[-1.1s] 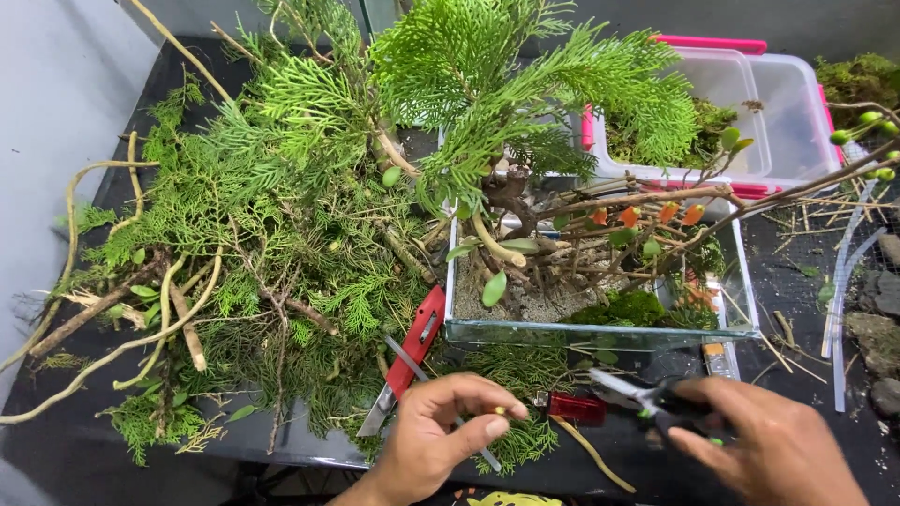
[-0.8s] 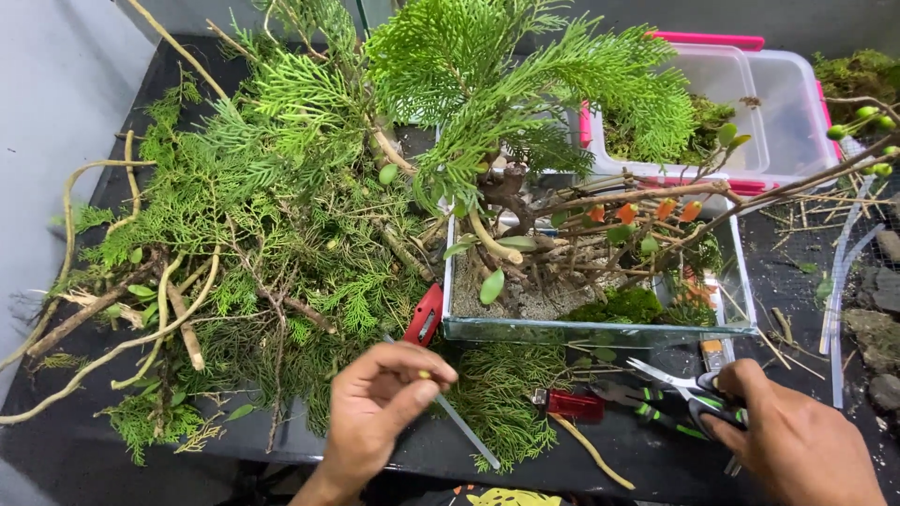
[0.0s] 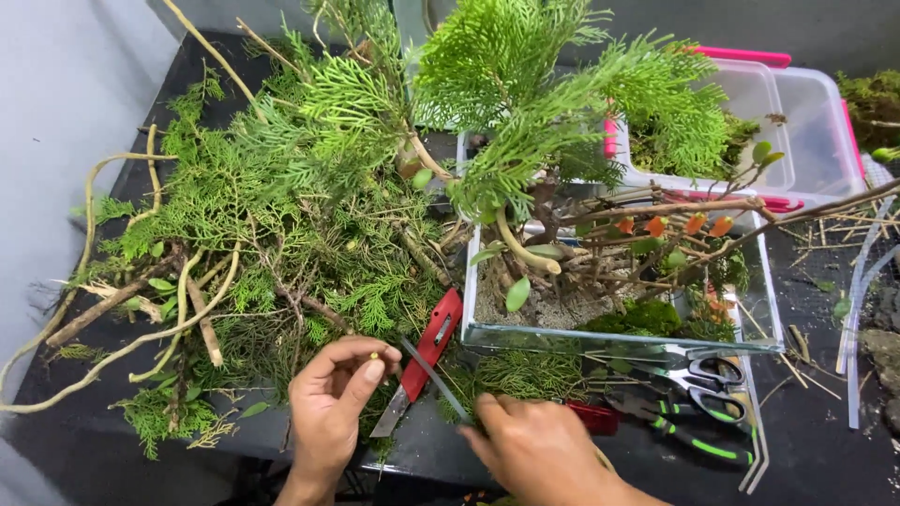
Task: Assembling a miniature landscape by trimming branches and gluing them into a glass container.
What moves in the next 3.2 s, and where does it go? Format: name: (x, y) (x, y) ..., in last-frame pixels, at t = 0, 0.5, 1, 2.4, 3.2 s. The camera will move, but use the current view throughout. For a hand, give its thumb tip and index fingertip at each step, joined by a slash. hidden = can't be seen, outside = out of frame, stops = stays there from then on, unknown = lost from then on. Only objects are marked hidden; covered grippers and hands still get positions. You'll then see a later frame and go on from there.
translucent glue stick: (442, 387) (445, 378) (495, 411) (582, 416) (583, 412)
small yellow-green bud: (374, 356) (377, 366) (464, 409) (532, 434) (536, 425)
left hand: (379, 366)/(383, 348) (382, 374)/(388, 359) (463, 418)/(476, 410) (537, 444)/(546, 433) (539, 430)/(548, 423)
right hand: (466, 429)/(494, 424) (460, 417)/(472, 418) (497, 448)/(500, 435) (602, 376)/(582, 435) (589, 367)/(569, 419)

